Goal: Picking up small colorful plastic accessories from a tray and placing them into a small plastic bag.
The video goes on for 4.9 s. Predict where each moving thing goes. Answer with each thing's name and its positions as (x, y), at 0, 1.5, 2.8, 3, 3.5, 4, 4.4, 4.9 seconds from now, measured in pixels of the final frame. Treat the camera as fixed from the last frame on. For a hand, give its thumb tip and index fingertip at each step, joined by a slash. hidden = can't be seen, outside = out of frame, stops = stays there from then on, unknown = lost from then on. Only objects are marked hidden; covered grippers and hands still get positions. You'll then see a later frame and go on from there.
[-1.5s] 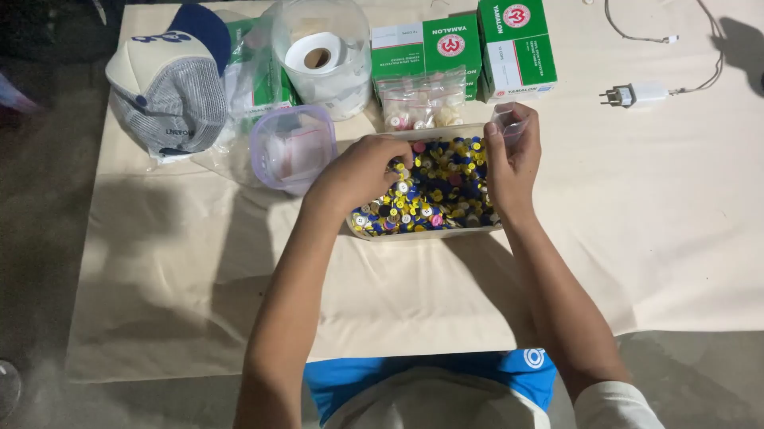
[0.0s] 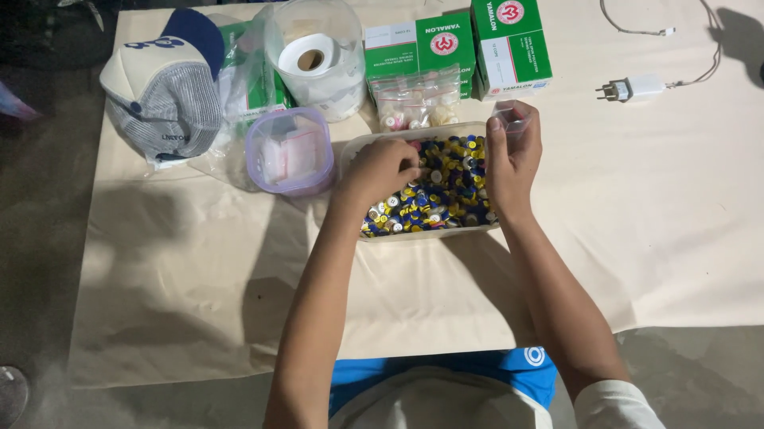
small clear zip bag: (511, 123) (488, 127) (463, 151) (463, 148) (445, 158) (432, 162) (481, 132) (485, 132)
small white button: hidden (435, 153) (417, 151) (420, 152) (416, 147) hidden hidden hidden
left hand: (416, 173)/(415, 172) (440, 149)/(447, 142) (419, 149)/(422, 141) (418, 149)/(419, 143) (414, 149)/(410, 139) (431, 162)/(423, 152) (420, 180)/(408, 160) (408, 184)/(384, 164)
right hand: (496, 121)/(494, 106) (476, 124)/(473, 109) (440, 154)/(455, 144) (440, 154)/(455, 144) (424, 179)/(433, 145) (414, 174)/(422, 147) (467, 125)/(472, 115) (469, 124)/(472, 115)

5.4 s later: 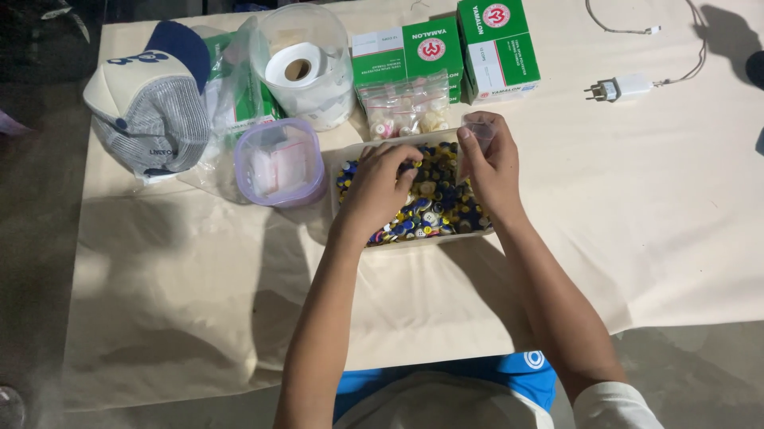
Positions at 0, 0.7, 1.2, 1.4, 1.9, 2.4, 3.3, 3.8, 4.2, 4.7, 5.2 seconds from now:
small clear zip bag: (476, 137) (477, 134) (473, 139) (472, 141) (426, 175) (433, 167) (471, 143) (470, 141) (469, 141) (428, 170) (439, 163)
small cream button: hidden hidden (404, 186) (407, 184) (402, 160) hidden hidden hidden hidden hidden hidden
left hand: (414, 167)/(421, 155) (415, 184)/(406, 176) (409, 189)/(416, 179) (410, 188)/(412, 181) (410, 161)/(412, 154) (416, 148)/(427, 126) (414, 178)/(400, 155) (409, 188)/(419, 173) (409, 197)/(423, 199) (415, 159)/(423, 153) (404, 174)/(415, 128)
right hand: (463, 128)/(462, 120) (462, 130)/(461, 123) (458, 132)/(458, 123) (456, 133)/(457, 124) (411, 191)/(411, 165) (420, 175)/(423, 153) (453, 132)/(455, 129) (452, 132)/(453, 129) (450, 131)/(451, 133) (412, 185)/(416, 163) (425, 165)/(428, 145)

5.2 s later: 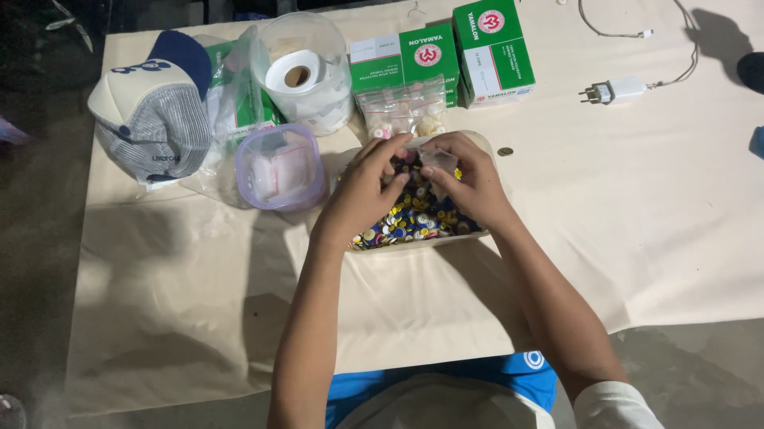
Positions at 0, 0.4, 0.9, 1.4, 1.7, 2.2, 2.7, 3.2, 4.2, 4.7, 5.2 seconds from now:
small clear zip bag: (437, 166) (419, 152) (366, 153) (371, 154) (360, 147) (371, 151) (370, 147) (357, 142) (379, 162) (399, 177) (404, 179)
left hand: (403, 177)/(412, 132) (425, 174)/(420, 140) (377, 159)/(368, 148) (390, 163)/(376, 162) (373, 156)/(370, 163) (381, 163)/(372, 172) (377, 159)/(370, 153) (361, 157)/(368, 144) (392, 167)/(376, 148) (414, 188)/(402, 160) (399, 189)/(402, 165)
right hand: (423, 168)/(425, 148) (458, 142)/(447, 119) (416, 211)/(400, 182) (410, 177)/(400, 167) (419, 180)/(411, 170) (407, 201)/(412, 197) (414, 171)/(426, 180) (406, 192)/(397, 185) (428, 152)/(422, 147) (438, 164)/(425, 126) (407, 176)/(401, 135)

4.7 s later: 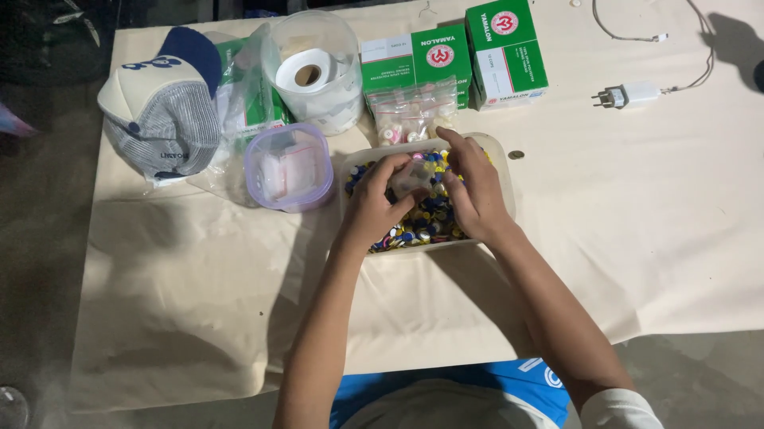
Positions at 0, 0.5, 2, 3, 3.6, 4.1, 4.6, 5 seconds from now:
small clear zip bag: (411, 180) (416, 182) (346, 151) (334, 157) (340, 159) stops
left hand: (426, 191)/(414, 163) (410, 192)/(414, 168) (382, 166)/(353, 121) (340, 151)/(324, 139) (342, 152)/(329, 141) stops
right hand: (453, 168)/(440, 129) (420, 180)/(416, 138) (418, 213)/(416, 215) (362, 255)/(372, 215) (378, 229)/(405, 184) (357, 258)/(391, 207) (368, 231)/(397, 185) (357, 261)/(388, 224)

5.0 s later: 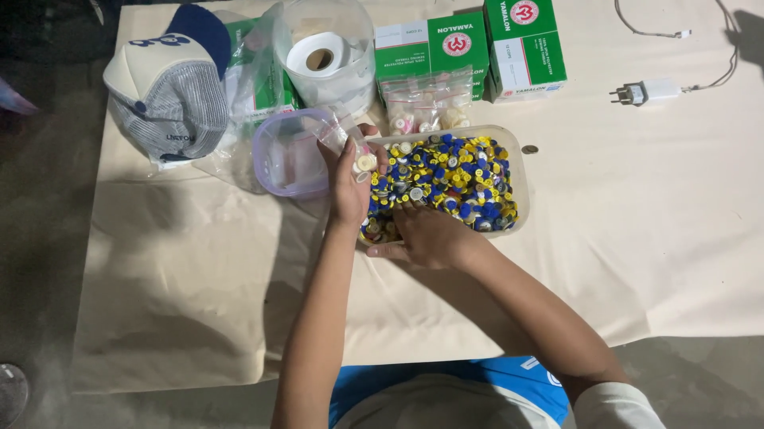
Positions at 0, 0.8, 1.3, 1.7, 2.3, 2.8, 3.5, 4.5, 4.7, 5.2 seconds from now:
small clear zip bag: (352, 149) (355, 148) (354, 149) (355, 149) (354, 147) (355, 146) (357, 148) (382, 156) (389, 154) (410, 171)
left hand: (353, 144)/(344, 133) (356, 146)/(345, 135) (356, 144)/(347, 133) (360, 143)/(346, 126) (357, 141)/(341, 122) (360, 140)/(339, 116) (359, 141)/(350, 118) (371, 142)/(395, 129) (399, 148)/(404, 141) (426, 175)/(421, 151)
right hand: (366, 252)/(397, 216) (420, 179)/(450, 154) (426, 197)/(451, 174) (424, 213)/(413, 186) (388, 216)/(373, 198) (434, 186)/(419, 168) (428, 190)/(408, 174) (421, 177)/(416, 176) (443, 166)/(433, 160) (435, 164)/(431, 159)

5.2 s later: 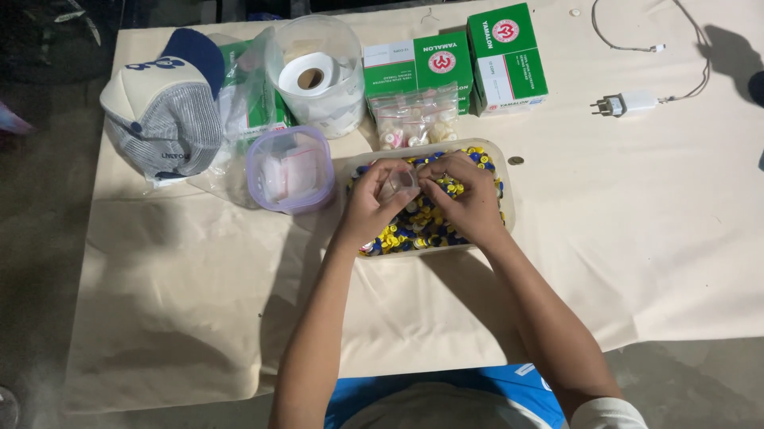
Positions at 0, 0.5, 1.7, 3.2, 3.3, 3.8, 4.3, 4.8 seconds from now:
small clear zip bag: (398, 185) (396, 185) (392, 186) (408, 189) (403, 196) (400, 166) (386, 161) (361, 165)
left hand: (413, 188)/(408, 165) (408, 188)/(405, 165) (409, 179)/(411, 177) (427, 200)/(413, 171) (407, 180)/(412, 161) (412, 187)/(407, 158) (395, 165)/(389, 164) (358, 157)/(363, 157)
right hand: (421, 177)/(417, 173) (420, 175)/(412, 172) (417, 180)/(416, 176) (428, 183)/(412, 154) (439, 173)/(424, 149) (415, 192)/(418, 173) (435, 179)/(429, 161) (420, 191)/(413, 183)

